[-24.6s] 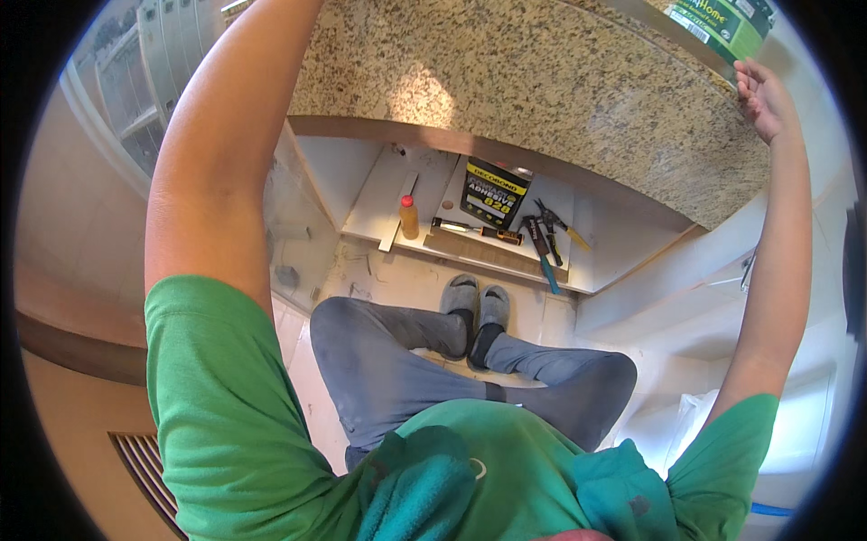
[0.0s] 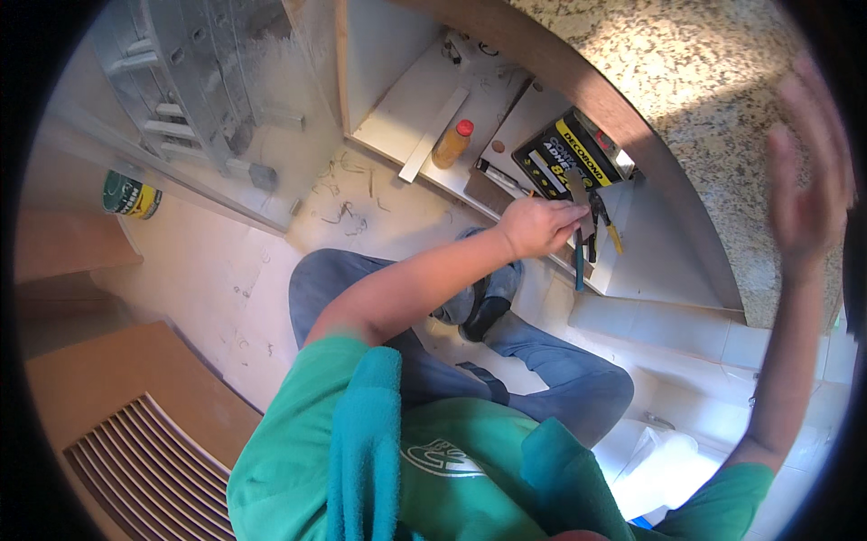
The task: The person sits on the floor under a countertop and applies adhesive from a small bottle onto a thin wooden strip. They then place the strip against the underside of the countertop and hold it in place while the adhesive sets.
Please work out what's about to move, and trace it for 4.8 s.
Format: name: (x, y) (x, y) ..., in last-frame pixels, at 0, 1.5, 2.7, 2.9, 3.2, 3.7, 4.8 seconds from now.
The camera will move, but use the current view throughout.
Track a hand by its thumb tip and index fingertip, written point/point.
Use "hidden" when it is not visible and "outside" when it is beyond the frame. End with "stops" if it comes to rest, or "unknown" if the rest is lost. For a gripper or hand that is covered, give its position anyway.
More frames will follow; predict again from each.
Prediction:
small adhesive bottle with red cap: (451, 145) (518, 337) (583, 398) (578, 396) (570, 394) (575, 396) (578, 386)
short brown veneer pieces: (580, 200) (612, 344) (617, 411) (611, 406) (604, 401) (622, 398) (615, 379)
left hand: (558, 219)/(573, 200) (532, 338)/(527, 308) (572, 400)/(598, 382) (564, 399)/(591, 380) (558, 399)/(579, 377) (559, 404)/(583, 386) (558, 395)/(589, 365)
right hand: (730, 146)/(728, 107) (612, 352)/(603, 337) (618, 405)/(609, 400) (614, 400)/(604, 397) (606, 400)/(595, 394) (626, 395)/(610, 386) (622, 372)/(608, 365)

